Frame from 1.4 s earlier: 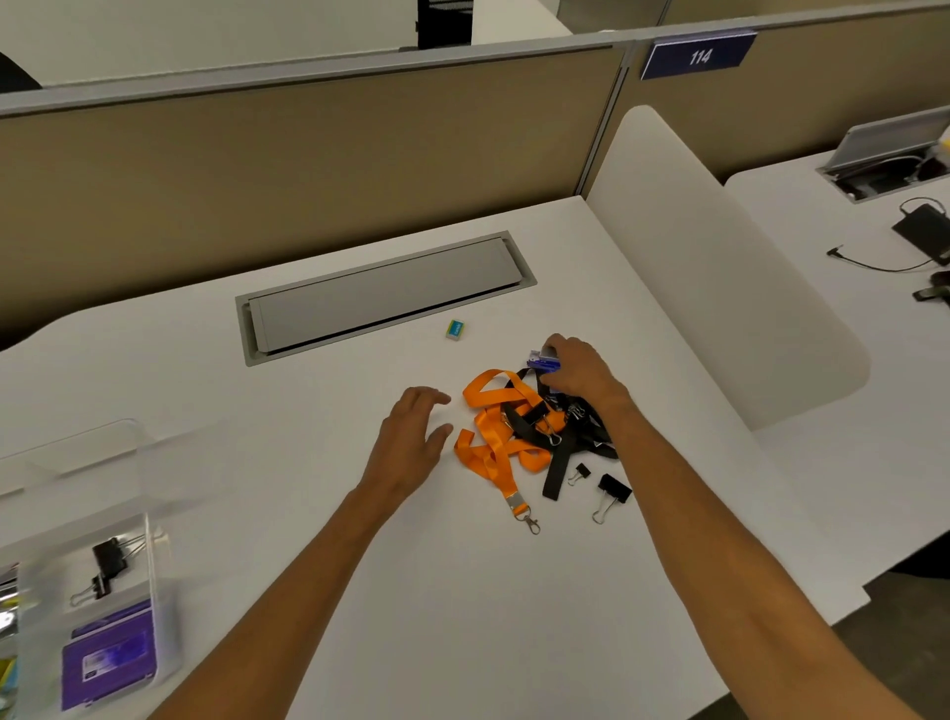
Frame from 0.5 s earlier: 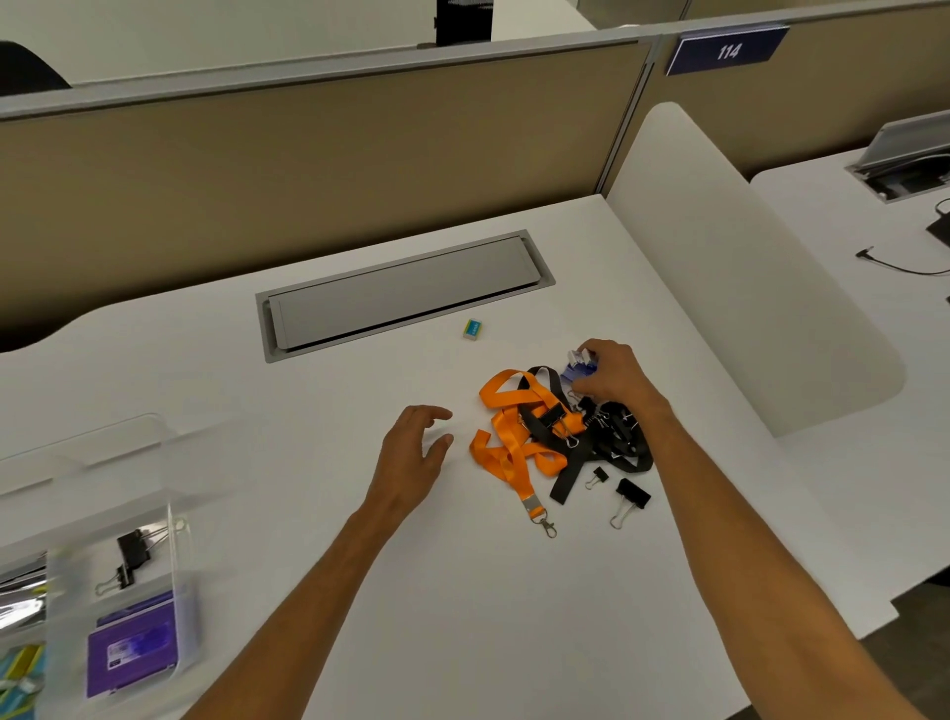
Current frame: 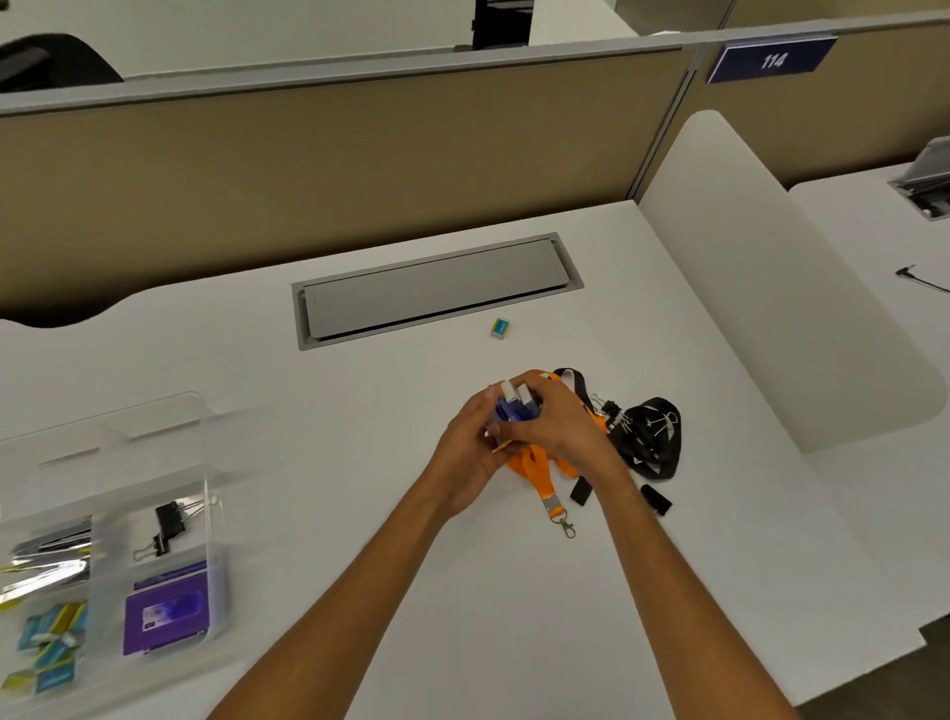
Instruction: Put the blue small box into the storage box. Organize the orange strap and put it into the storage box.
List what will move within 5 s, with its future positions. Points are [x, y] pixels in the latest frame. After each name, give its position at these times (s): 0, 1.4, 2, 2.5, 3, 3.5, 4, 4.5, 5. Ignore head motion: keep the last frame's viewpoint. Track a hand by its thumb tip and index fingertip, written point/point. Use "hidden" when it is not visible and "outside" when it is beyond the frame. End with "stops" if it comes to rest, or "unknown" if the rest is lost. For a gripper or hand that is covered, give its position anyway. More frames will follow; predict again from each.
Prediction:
small blue boxes: [515, 404] [89, 496] [46, 466] [42, 487] [56, 485] stops
left hand: [488, 396]/[509, 390] [52, 497]/[65, 487] [31, 486]/[34, 463] outside outside/[10, 456] outside/[7, 465] [168, 449]/[152, 417] [363, 444]/[334, 396] [438, 456]/[412, 414]
right hand: [487, 431]/[497, 395] [79, 520]/[115, 487] [30, 500]/[72, 463] [53, 482]/[74, 441] [61, 438]/[78, 422] [57, 453]/[64, 441] [199, 448]/[224, 404] [399, 433]/[433, 388] [504, 441]/[535, 385]

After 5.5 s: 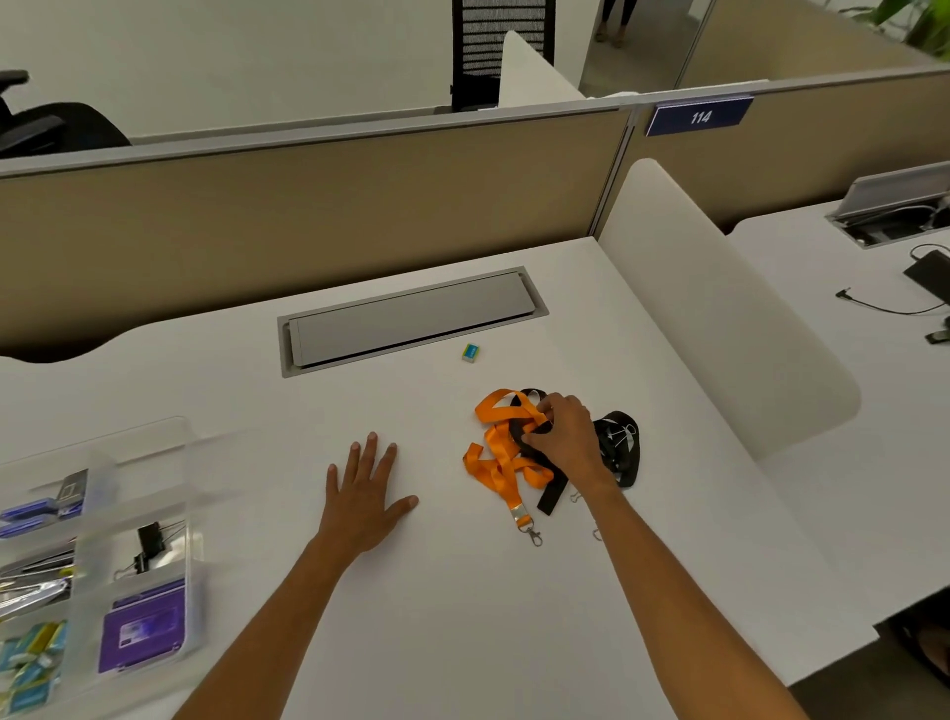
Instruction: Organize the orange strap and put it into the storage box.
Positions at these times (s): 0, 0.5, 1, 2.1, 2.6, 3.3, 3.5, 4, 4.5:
right hand: [523, 435]/[540, 412] [545, 437]/[550, 426] [590, 444]/[587, 436] [579, 495]/[590, 480] [575, 501]/[583, 492] [570, 505]/[578, 495] [566, 503]/[575, 495] [572, 501]/[581, 495] [547, 493]/[563, 479]

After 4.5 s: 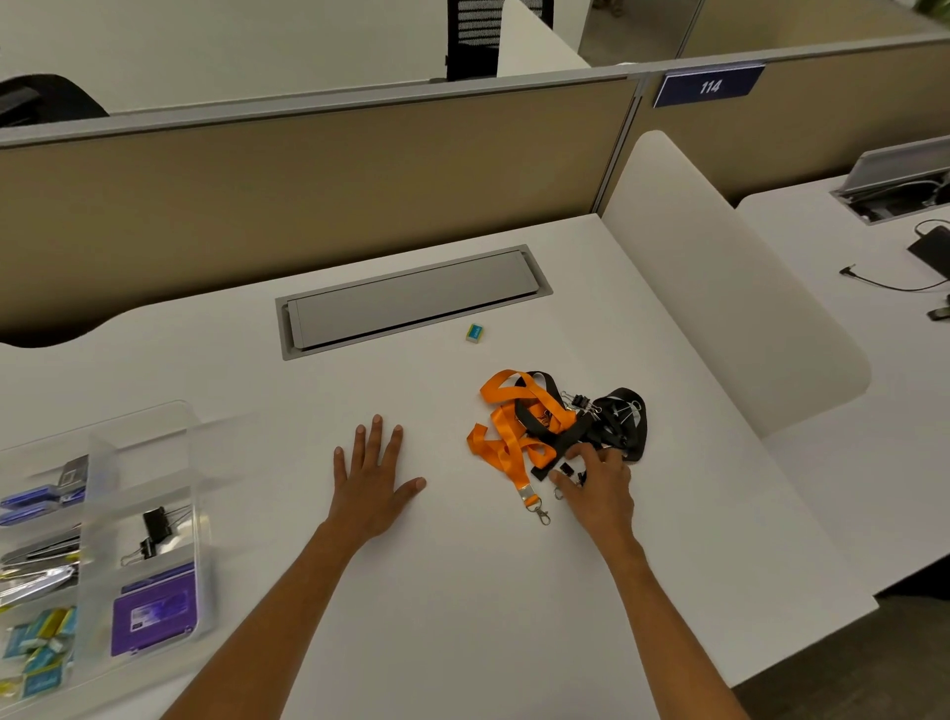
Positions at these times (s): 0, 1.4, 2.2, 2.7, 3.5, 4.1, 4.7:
large black binder clip: [623, 492] [623, 492] [586, 494] [326, 462] [109, 522] [107, 522] [130, 516]
black binder clip: [568, 471] [588, 476] [623, 461] [434, 449] [163, 493] [175, 507] [177, 503]
left hand: [421, 477]/[391, 425] [582, 482]/[578, 473] [582, 521]/[566, 487] [355, 479]/[337, 446] [125, 534]/[106, 546] [91, 523]/[83, 520] [279, 479]/[266, 452]
right hand: [554, 473]/[570, 459] [593, 480]/[594, 458] [614, 469]/[617, 442] [422, 441]/[424, 437] [126, 500]/[142, 489] [150, 505]/[161, 480] [378, 472]/[390, 445]

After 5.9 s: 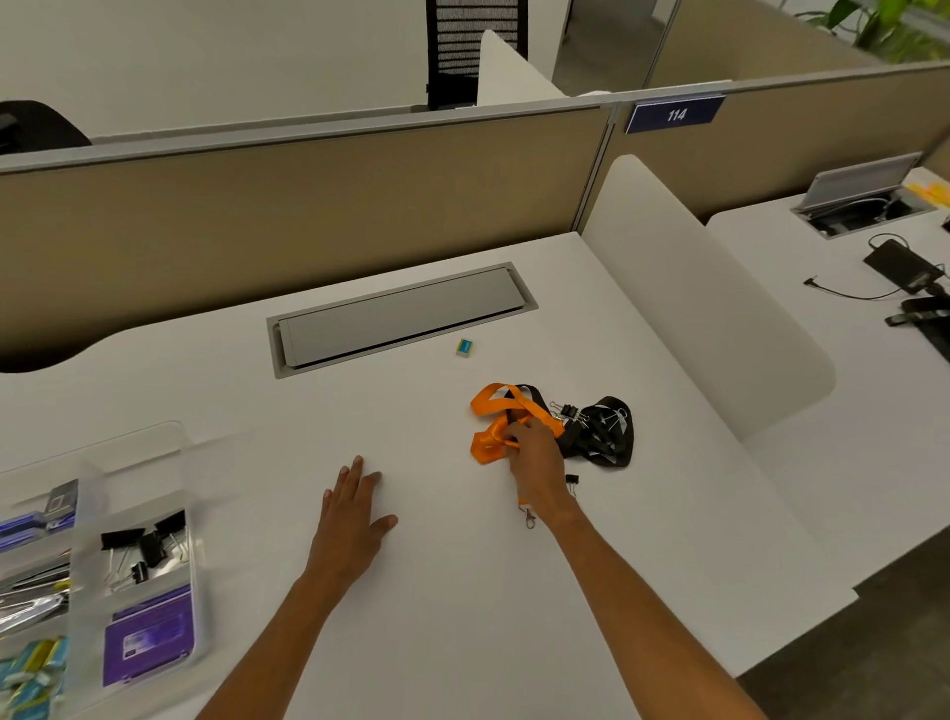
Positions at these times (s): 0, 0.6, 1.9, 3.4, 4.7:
orange lanyard tangled with black strap: [508, 422] [535, 421] [571, 380] [526, 430] [519, 430]
left hand: [391, 513]/[375, 472] [390, 512]/[374, 471] [390, 512]/[374, 471] [487, 476]/[460, 409] [515, 396]/[522, 386]
right hand: [520, 447]/[514, 447] [544, 418]/[545, 412] [571, 341]/[573, 329] [524, 407]/[532, 404] [516, 380]/[511, 359]

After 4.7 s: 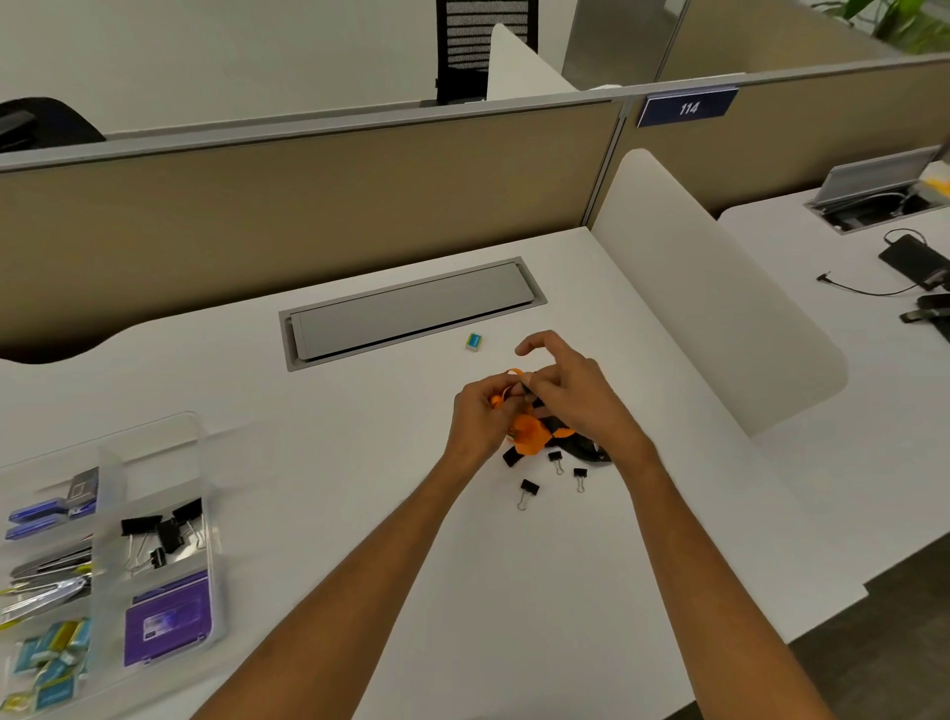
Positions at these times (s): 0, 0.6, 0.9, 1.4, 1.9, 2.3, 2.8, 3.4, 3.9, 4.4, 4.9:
orange lanyard tangled with black strap: [528, 423] [557, 410] [552, 395] [589, 356] [621, 285] [565, 262] [483, 309] [451, 317] [487, 308] [419, 324] [354, 366]
black lanyard: [585, 447] [585, 447] [585, 447] [585, 447] [592, 426] [579, 424] [602, 418] [616, 388] [459, 413] [401, 481] [273, 499]
left hand: [525, 389]/[532, 379] [558, 369]/[564, 365] [545, 348]/[562, 344] [588, 292]/[610, 291] [616, 192]/[640, 188] [545, 168]/[568, 162] [452, 229]/[473, 223] [417, 236]/[437, 227] [466, 215]/[489, 209] [349, 231]/[371, 225] [339, 348]/[340, 325]
right hand: [527, 372]/[521, 352] [577, 346]/[572, 331] [639, 347]/[624, 319] [645, 442]/[632, 394] [576, 438]/[600, 398] [583, 419]/[582, 406] [606, 403]/[608, 409] [622, 347]/[617, 350] [495, 287]/[493, 309] [486, 272]/[379, 315] [307, 309]/[312, 330]

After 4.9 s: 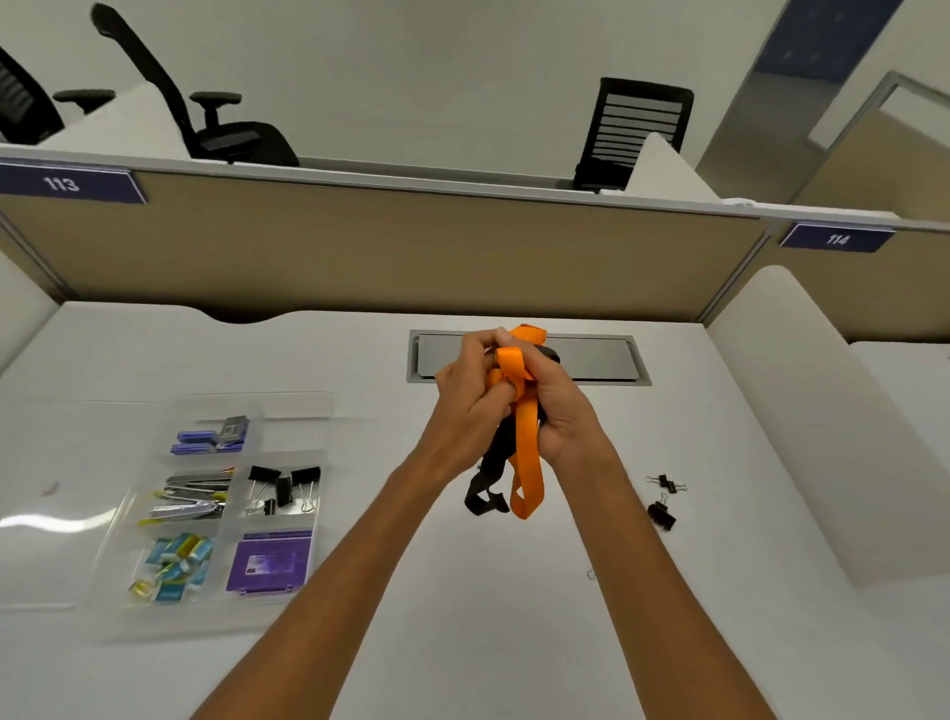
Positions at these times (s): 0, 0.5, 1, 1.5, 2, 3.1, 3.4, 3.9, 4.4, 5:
orange lanyard tangled with black strap: [517, 393] [422, 392] [347, 365] [305, 388] [279, 388] [284, 412] [276, 424] [279, 430] [282, 434] [269, 433]
black lanyard: [488, 475] [408, 487] [278, 469] [202, 434] [221, 416] [224, 433] [222, 443] [242, 435] [237, 433] [224, 431]
left hand: [510, 375]/[517, 357] [380, 369]/[359, 354] [363, 495]/[412, 507] [241, 414]/[278, 398] [250, 380]/[267, 376] [257, 411]/[277, 405] [261, 411]/[255, 424] [251, 398]/[260, 393] [252, 426]/[267, 401] [238, 415]/[246, 409]
right hand: [496, 337]/[487, 355] [397, 369]/[413, 360] [332, 338]/[332, 339] [295, 362]/[312, 354] [276, 373]/[288, 364] [277, 398]/[290, 393] [279, 413]/[300, 399] [303, 415]/[308, 412] [316, 418]/[295, 399] [314, 484]/[291, 437]

